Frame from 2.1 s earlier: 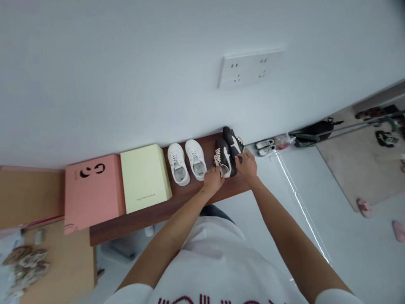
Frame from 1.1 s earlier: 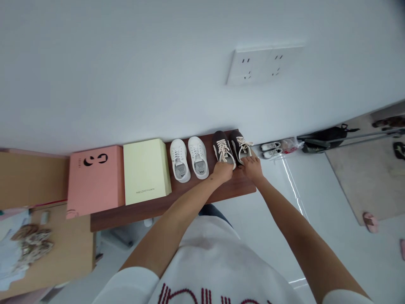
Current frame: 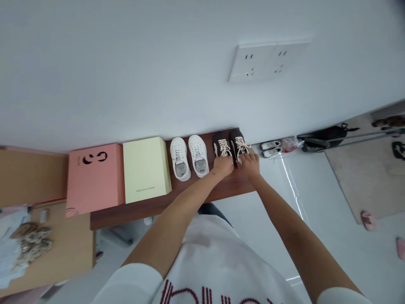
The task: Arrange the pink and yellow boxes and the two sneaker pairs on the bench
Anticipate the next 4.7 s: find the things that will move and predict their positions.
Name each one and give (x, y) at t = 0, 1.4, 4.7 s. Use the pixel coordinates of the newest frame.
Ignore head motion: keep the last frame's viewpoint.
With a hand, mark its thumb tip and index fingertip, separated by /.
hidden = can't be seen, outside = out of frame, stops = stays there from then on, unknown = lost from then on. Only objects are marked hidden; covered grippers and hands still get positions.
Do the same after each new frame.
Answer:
pale yellow shoebox: (146, 170) (146, 170) (151, 180)
white sneaker: (180, 159) (183, 157) (186, 166)
white sneaker: (199, 156) (204, 157) (207, 171)
black sneaker with cream laces: (222, 147) (221, 164) (221, 164)
left hand: (232, 166)/(229, 162) (183, 174)/(188, 173) (137, 198)/(137, 185)
right hand: (238, 162)/(239, 160) (209, 171)/(210, 174) (161, 194)/(173, 178)

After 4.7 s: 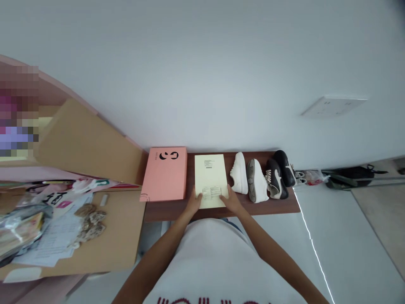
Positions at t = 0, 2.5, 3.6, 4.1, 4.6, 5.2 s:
left hand: (202, 193)/(198, 183) (147, 197)/(146, 192) (153, 183)/(152, 181) (155, 184)/(156, 184) (153, 183)/(156, 184) (142, 185)/(151, 185)
right hand: (220, 193)/(226, 183) (182, 193)/(190, 187) unknown

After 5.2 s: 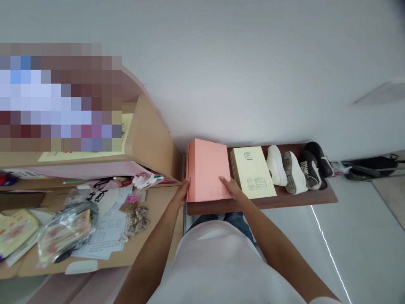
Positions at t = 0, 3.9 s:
right hand: (220, 178)/(219, 176) (221, 172)/(227, 167)

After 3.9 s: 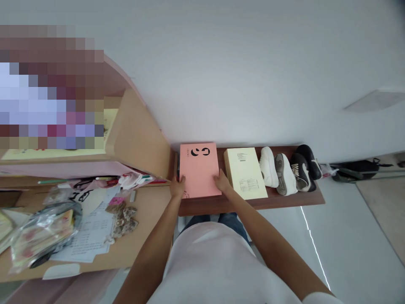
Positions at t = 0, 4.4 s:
left hand: (184, 176)/(180, 175) (234, 172)/(232, 174)
right hand: (214, 173)/(220, 168) (268, 171)/(263, 166)

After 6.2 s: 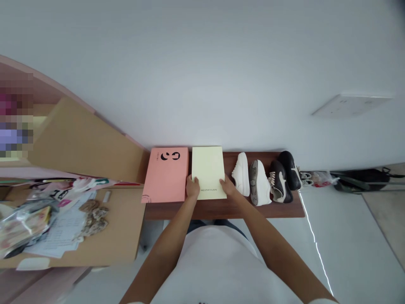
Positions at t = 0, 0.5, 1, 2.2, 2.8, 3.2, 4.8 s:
white sneaker: (241, 174) (241, 174) (240, 173) (240, 167) hidden hidden (235, 168)
white sneaker: (259, 182) (263, 180) (259, 182) (257, 170) (251, 168) stops
left hand: (196, 178)/(192, 176) (233, 181)/(228, 172) (240, 192)/(235, 185) (245, 186)/(242, 182) unknown

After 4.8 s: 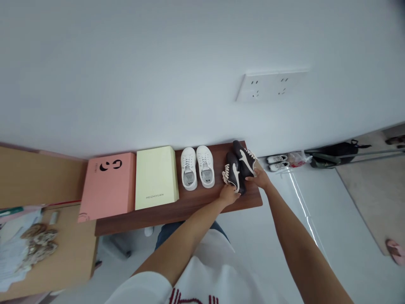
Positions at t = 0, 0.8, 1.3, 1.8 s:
black sneaker with cream laces: (234, 172) (228, 159) stops
left hand: (240, 196)/(237, 195) (237, 179)/(237, 178) (237, 180)/(236, 178) (235, 177)/(233, 173)
right hand: (247, 178)/(250, 175) (244, 179)/(246, 177) (244, 179)/(246, 176) (240, 173)/(241, 172)

